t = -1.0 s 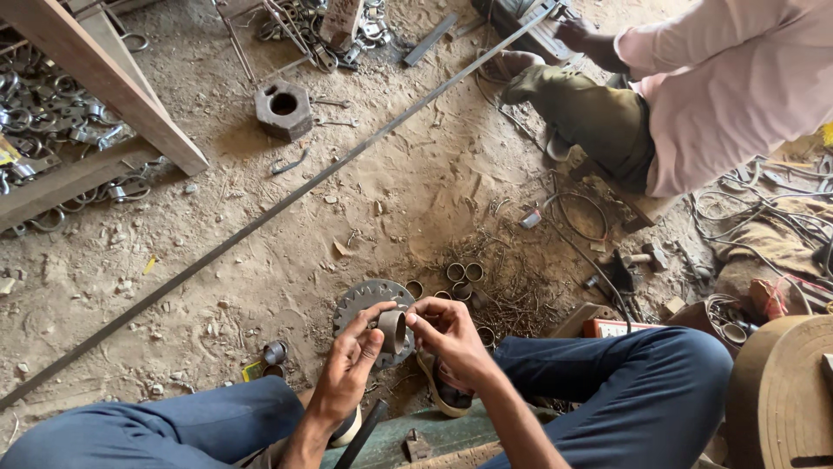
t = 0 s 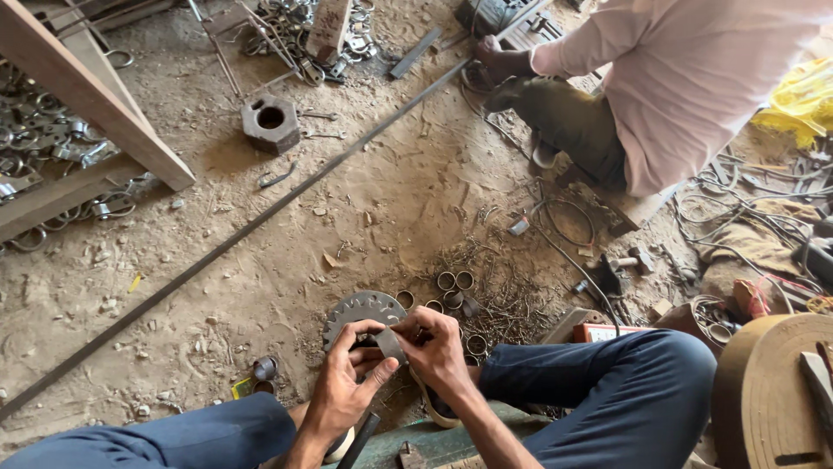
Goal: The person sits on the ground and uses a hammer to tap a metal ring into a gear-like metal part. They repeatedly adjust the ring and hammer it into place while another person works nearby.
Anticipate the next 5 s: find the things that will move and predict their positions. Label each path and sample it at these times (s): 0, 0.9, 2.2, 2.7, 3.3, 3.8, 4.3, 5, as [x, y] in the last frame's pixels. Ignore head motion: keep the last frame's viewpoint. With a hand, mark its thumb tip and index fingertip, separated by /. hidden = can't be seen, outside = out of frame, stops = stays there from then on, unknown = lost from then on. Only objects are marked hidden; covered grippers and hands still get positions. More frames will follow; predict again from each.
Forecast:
short metal pipe ring: [391, 345] [390, 345] [369, 344] [371, 330] [378, 332] [389, 333] [391, 336] [378, 339]
left hand: [396, 361]/[384, 329] [396, 360]/[384, 327] [342, 332]/[373, 317] [336, 322]/[367, 306] [372, 335]/[373, 315] [394, 349]/[385, 321] [399, 356]/[386, 325] [350, 322]/[383, 325]
right hand: [392, 336]/[399, 331] [392, 335]/[396, 325] [387, 341]/[388, 342] [401, 323]/[396, 318] [394, 326]/[393, 315] [397, 326]/[399, 319] [396, 327]/[400, 322] [390, 330]/[384, 319]

